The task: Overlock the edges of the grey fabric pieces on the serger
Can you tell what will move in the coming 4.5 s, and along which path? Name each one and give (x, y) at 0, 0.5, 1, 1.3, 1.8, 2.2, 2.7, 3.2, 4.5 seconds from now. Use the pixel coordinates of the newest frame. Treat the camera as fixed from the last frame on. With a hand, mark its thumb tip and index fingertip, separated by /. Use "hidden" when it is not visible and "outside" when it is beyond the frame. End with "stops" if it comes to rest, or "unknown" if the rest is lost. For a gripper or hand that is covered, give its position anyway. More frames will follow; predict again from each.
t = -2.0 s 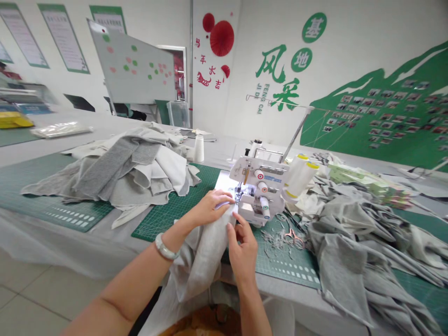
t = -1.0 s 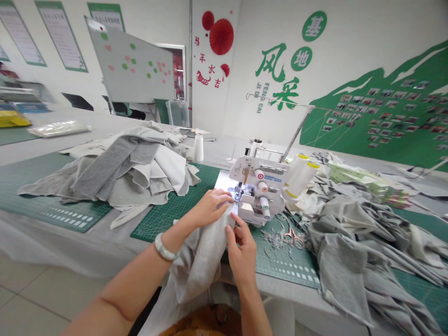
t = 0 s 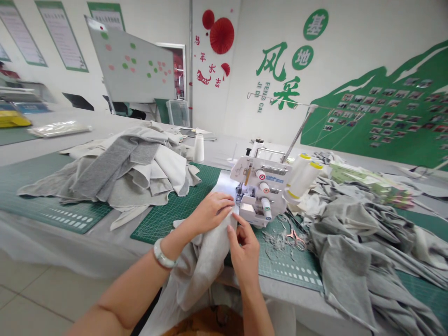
grey fabric piece: (205, 257) (207, 254) (208, 252) (208, 252) (207, 250) (210, 248) (208, 249) (208, 246) (210, 235)
right hand: (230, 226)/(231, 215) (231, 225)/(231, 214) (229, 227)/(232, 215) (227, 231)/(231, 215) (222, 237)/(220, 232) (227, 233)/(228, 225) (228, 225)/(227, 219) (225, 223)/(222, 223) (227, 221)/(221, 221)

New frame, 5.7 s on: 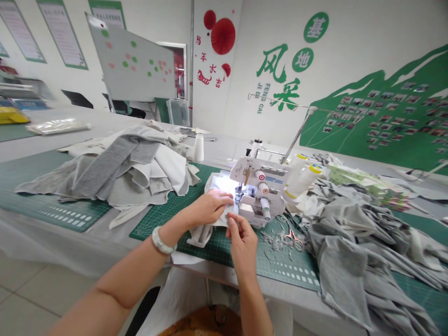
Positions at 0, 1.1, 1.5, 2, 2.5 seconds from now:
grey fabric piece: (209, 224) (213, 214) (212, 214) (214, 210) (209, 223)
left hand: (225, 206)/(235, 207) (223, 203)/(235, 205) (222, 200)/(233, 201) (222, 196)/(229, 200) (220, 202)/(225, 203)
right hand: (231, 218)/(227, 215) (226, 229)/(230, 210) (227, 228)/(233, 209) (230, 225)/(233, 206) (231, 226)/(232, 205)

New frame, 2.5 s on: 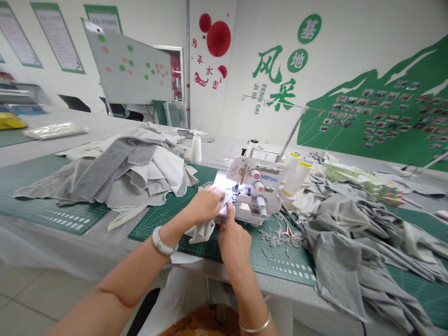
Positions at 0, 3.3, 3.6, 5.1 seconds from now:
rose-gold scissors: (289, 232) (289, 232) (289, 232) (296, 242)
right hand: (228, 224)/(229, 204) (223, 240)/(227, 220) (223, 243)/(228, 222) (296, 230)/(300, 232)

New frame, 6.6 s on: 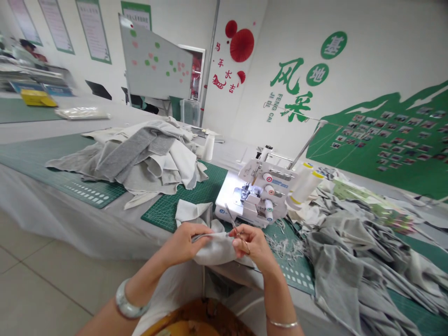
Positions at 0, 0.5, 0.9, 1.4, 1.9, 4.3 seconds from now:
grey fabric piece: (214, 246) (220, 246) (188, 114) (168, 131) stops
grey fabric piece: (336, 279) (336, 279) (336, 279) (336, 279) (336, 279) (223, 272)
rose-gold scissors: (238, 234) (301, 248) (301, 241) (298, 244) (299, 241) (290, 244)
left hand: (210, 235)/(216, 236) (205, 239)/(203, 237) (183, 109)/(177, 103) (210, 228)/(215, 208) (210, 228)/(211, 221) (233, 253)/(237, 255)
right hand: (230, 240)/(230, 238) (291, 245)/(294, 241) (295, 247)/(297, 240) (296, 249)/(306, 239) (302, 247)/(305, 237) (265, 280)/(253, 250)

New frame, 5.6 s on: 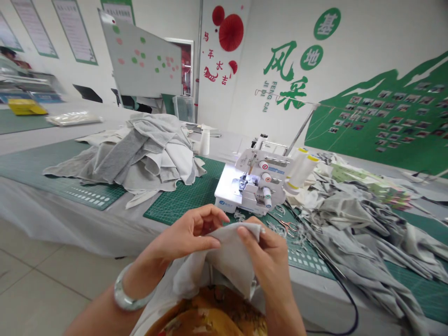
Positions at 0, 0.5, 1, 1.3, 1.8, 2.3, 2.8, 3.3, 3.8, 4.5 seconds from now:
grey fabric piece: (225, 256) (217, 264) (219, 259) (220, 248) (204, 248) (219, 230) (188, 200) (197, 228) stops
left hand: (222, 244)/(224, 226) (215, 257)/(219, 237) (229, 246)/(225, 235) (224, 218)/(211, 215) (215, 197)/(207, 200) (204, 204)/(196, 203) (191, 156)/(183, 155) (241, 186)/(241, 187) (235, 187)/(237, 189) (238, 188)/(237, 188)
right hand: (239, 231)/(240, 245) (233, 235)/(222, 232) (230, 237)/(222, 233) (239, 225)/(228, 224) (207, 210)/(215, 205) (269, 172)/(266, 170) (250, 177)/(246, 180) (245, 184)/(241, 184) (242, 191)/(243, 195) (238, 197)/(239, 192)

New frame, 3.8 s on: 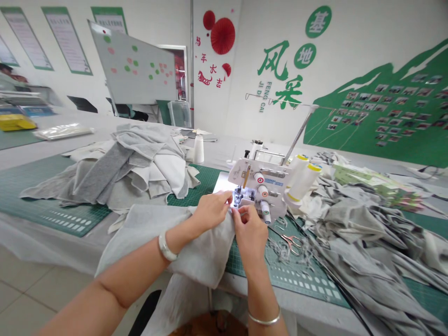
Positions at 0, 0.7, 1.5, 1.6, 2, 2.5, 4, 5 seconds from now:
left hand: (228, 204)/(230, 205) (231, 206)/(229, 206) (225, 216)/(230, 217) (228, 217)/(233, 216) (226, 218)/(237, 211) (232, 221)/(236, 209) (224, 230)/(231, 213) (222, 157)/(224, 162)
right hand: (236, 209)/(237, 212) (231, 216)/(233, 209) (235, 219)/(231, 212) (234, 219)/(232, 212) (231, 219)/(235, 209) (236, 222)/(236, 214) (231, 221)/(235, 211) (227, 224)/(229, 210)

